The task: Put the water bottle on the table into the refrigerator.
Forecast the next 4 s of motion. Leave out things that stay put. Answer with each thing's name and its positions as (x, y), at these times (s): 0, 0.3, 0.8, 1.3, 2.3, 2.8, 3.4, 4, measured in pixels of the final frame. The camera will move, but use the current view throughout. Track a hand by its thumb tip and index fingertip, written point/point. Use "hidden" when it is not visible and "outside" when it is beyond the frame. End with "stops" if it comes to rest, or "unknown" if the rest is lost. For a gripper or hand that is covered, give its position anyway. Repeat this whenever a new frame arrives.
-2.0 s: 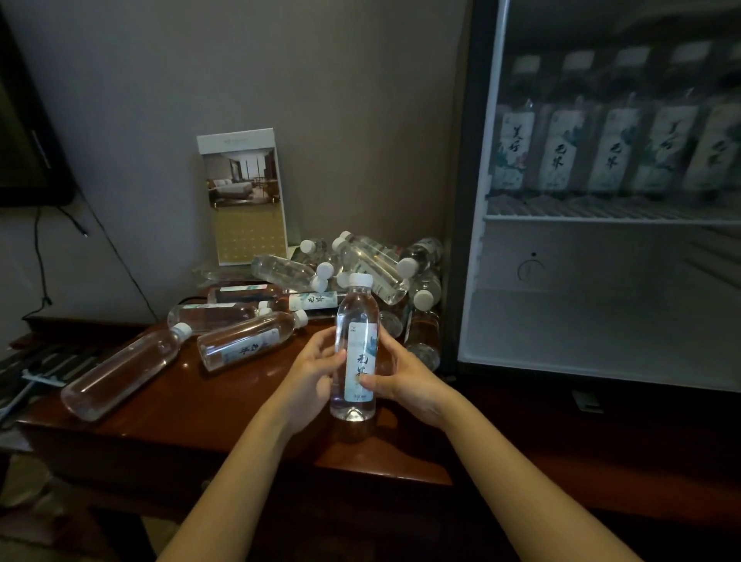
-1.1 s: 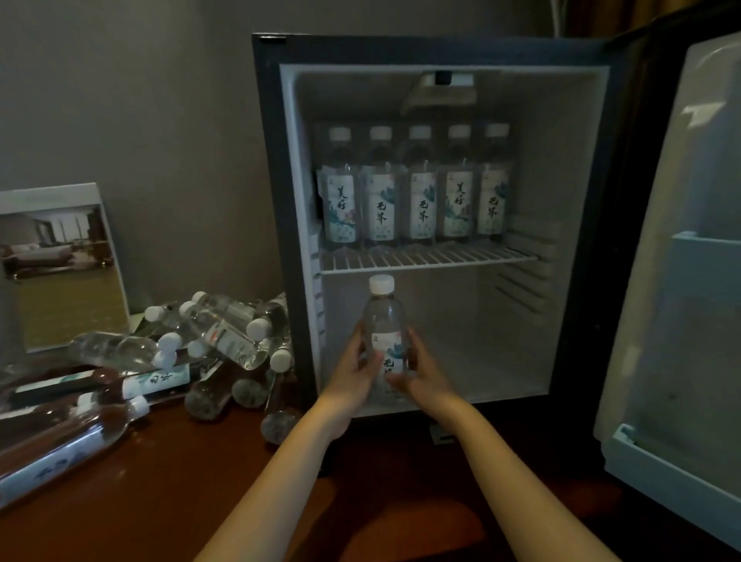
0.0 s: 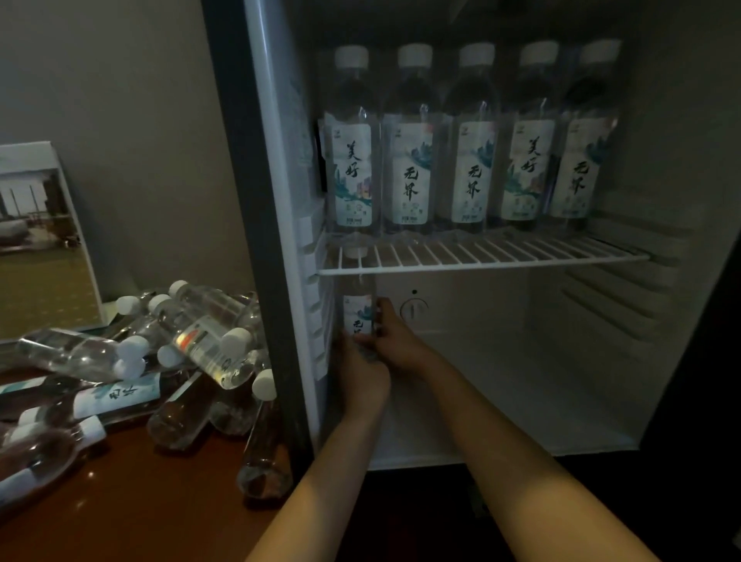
clear water bottle with white cap: (265, 440) (265, 440) (265, 440) (272, 428) (259, 469) (223, 515) (204, 527) (261, 555)
left hand: (366, 346)/(349, 320) (368, 353)/(350, 327) (391, 453)/(413, 436) (275, 435)/(251, 444) (272, 478)/(253, 481) outside/(198, 544) outside/(199, 502) outside/(268, 515)
right hand: (356, 339)/(369, 308) (356, 340)/(367, 306) (396, 360)/(394, 353) (272, 495)/(269, 500) (277, 490)/(272, 478) (189, 519)/(262, 486) outside/(240, 455) outside/(262, 482)

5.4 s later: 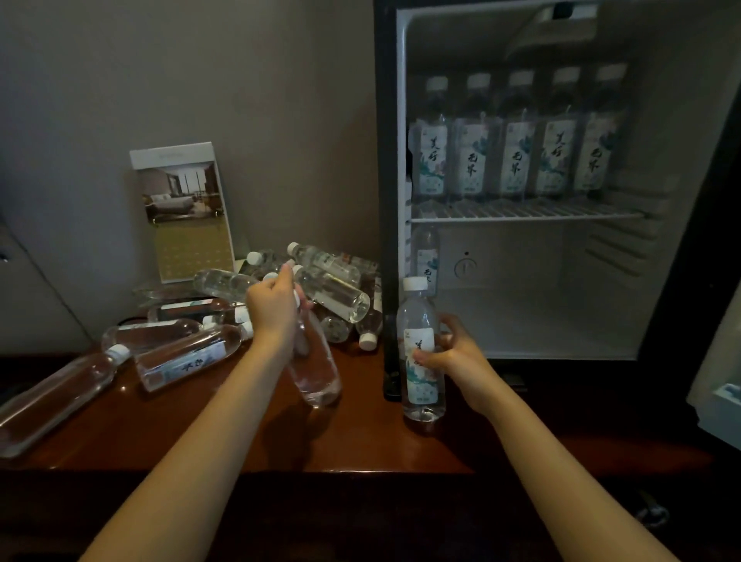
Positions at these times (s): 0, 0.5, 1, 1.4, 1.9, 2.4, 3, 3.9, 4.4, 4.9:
clear water bottle with white cap: (420, 351) (422, 351) (458, 299) (461, 270) (456, 259) stops
clear water bottle with white cap: (308, 345) (328, 339) (326, 342) (326, 342) (326, 342) (326, 342) (328, 339) (342, 334) (342, 338) (346, 349)
left hand: (288, 261)/(306, 290) (353, 309)/(322, 291) (460, 343)/(439, 300) (463, 303)/(445, 273) (457, 306)/(441, 271) (455, 312)/(448, 284) (320, 346)/(297, 316) (357, 374)/(331, 366) (353, 376)/(330, 350) (364, 384)/(341, 355)
right hand: (410, 355)/(420, 316) (414, 357)/(423, 319) (446, 308)/(460, 285) (451, 278)/(466, 254) (449, 264)/(461, 251) (469, 291)/(473, 280) (350, 354)/(349, 329) (338, 369)/(350, 322) (342, 355)/(352, 324) (356, 361)/(355, 329)

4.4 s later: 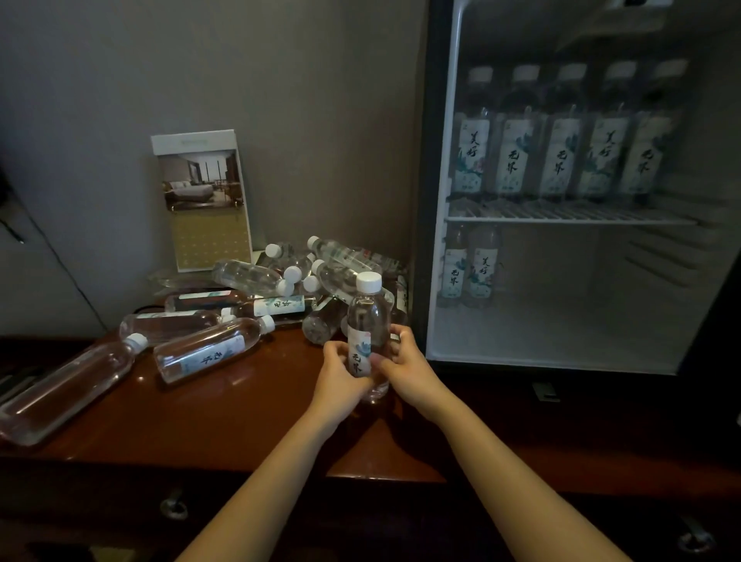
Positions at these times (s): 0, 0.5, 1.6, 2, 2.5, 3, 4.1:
clear water bottle with white cap: (368, 338) (373, 350) (531, 274) (521, 264) stops
clear water bottle with white cap: (340, 280) (340, 280) (340, 280) (340, 280) (340, 280) (340, 280) (345, 299)
left hand: (379, 378)/(355, 350) (394, 387)/(368, 356) (535, 305)/(521, 289) (502, 310)/(507, 283) (509, 309)/(499, 278) (467, 347)/(477, 344) (331, 315)/(338, 315)
right hand: (369, 356)/(379, 324) (386, 363)/(384, 329) (521, 289)/(531, 269) (511, 273)/(523, 255) (519, 296)/(533, 275) (478, 311)/(479, 317) (342, 304)/(360, 309)

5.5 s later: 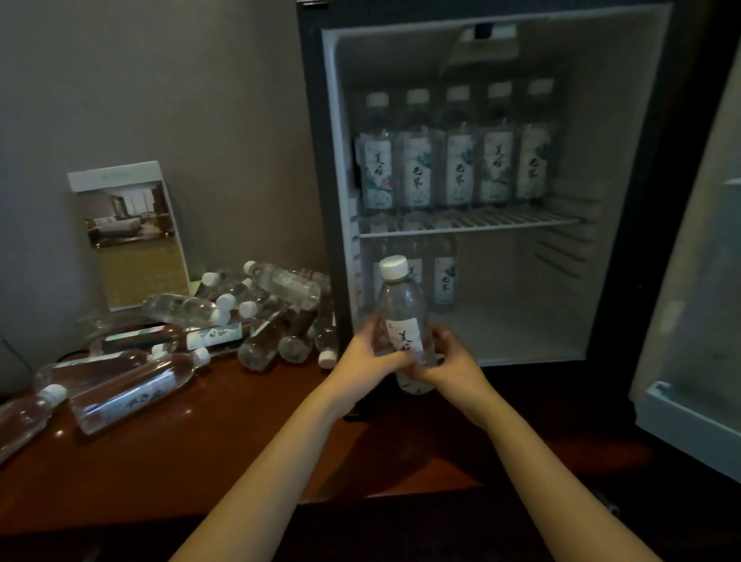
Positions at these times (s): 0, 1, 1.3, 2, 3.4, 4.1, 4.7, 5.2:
clear water bottle with white cap: (405, 327) (487, 277) (482, 270) stops
clear water bottle with white cap: (137, 392) hidden hidden hidden (164, 381) (176, 391) (246, 385) (354, 340)
left hand: (417, 352)/(403, 309) (470, 304)/(474, 295) (465, 309)/(473, 293) (460, 306)/(464, 288) (144, 388)/(132, 365) (168, 404)/(142, 401) (243, 423)/(245, 398) (361, 379)/(350, 341)
right hand: (398, 363)/(412, 326) (475, 305)/(494, 287) (472, 295)/(488, 274) (475, 294)/(487, 280) (256, 389)/(252, 386) (224, 409)/(236, 390) (243, 411)/(245, 359) (362, 371)/(364, 320)

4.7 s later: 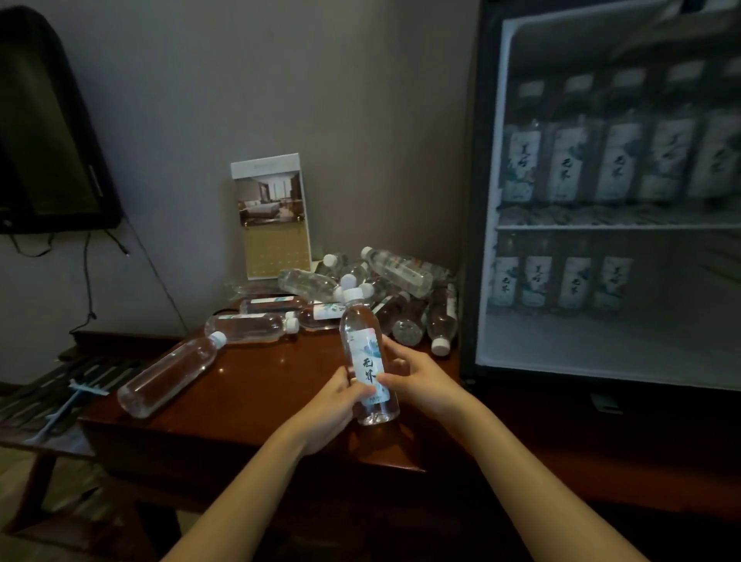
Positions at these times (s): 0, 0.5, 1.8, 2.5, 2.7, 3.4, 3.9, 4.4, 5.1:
clear water bottle with white cap: (367, 358) (489, 329) (669, 288) (662, 274) (663, 272) (657, 276) stops
clear water bottle with white cap: (171, 375) (171, 375) (171, 375) (171, 375) (171, 375) (171, 375) (171, 375) (171, 367) (221, 385)
left hand: (374, 389)/(373, 368) (491, 368)/(479, 330) (662, 315)/(651, 292) (631, 320)/(631, 290) (625, 320)/(629, 294) (503, 339)/(515, 330) (317, 344)/(327, 335) (189, 383)/(157, 360) (229, 402)/(216, 365)
right hand: (378, 378)/(377, 333) (494, 360)/(498, 310) (666, 308)/(681, 287) (660, 290)/(676, 263) (666, 291)/(677, 267) (531, 328)/(514, 329) (403, 360)/(384, 362) (309, 380)/(316, 368) (290, 387)/(294, 366)

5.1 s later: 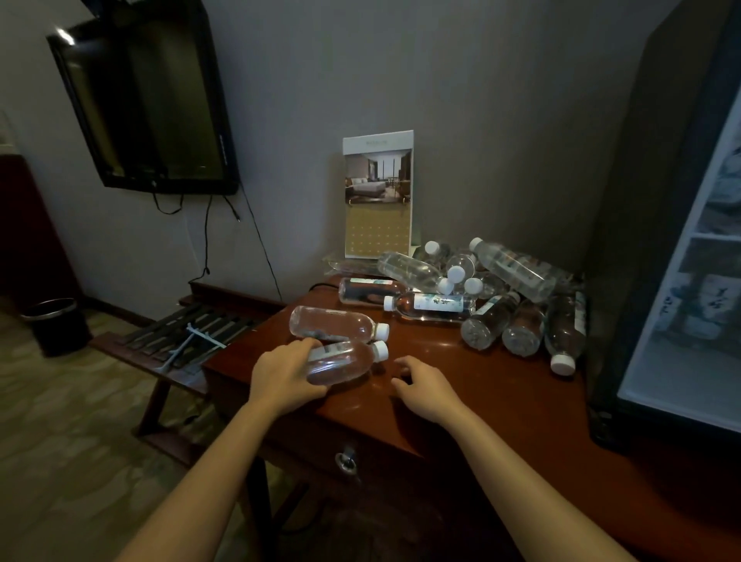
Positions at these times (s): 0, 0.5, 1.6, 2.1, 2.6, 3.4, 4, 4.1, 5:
clear water bottle with white cap: (331, 364) (299, 373) (419, 335) (423, 339) (450, 351) (641, 413) outside outside (730, 291)
clear water bottle with white cap: (337, 326) (316, 347) (459, 321) (453, 323) (459, 321) stops
left hand: (332, 379)/(322, 340) (295, 405)/(284, 368) (432, 365)/(415, 331) (437, 367)/(406, 335) (461, 407)/(420, 358) (627, 475)/(575, 408) (718, 448)/(682, 400) (731, 427)/(686, 372) (696, 355)/(658, 297)
right hand: (392, 377)/(394, 355) (352, 374)/(354, 326) (444, 270)/(471, 291) (432, 281)/(453, 292) (459, 364)/(459, 359) (607, 425)/(607, 392) (693, 418)/(698, 372) (714, 400)/(719, 356) (679, 324)/(693, 303)

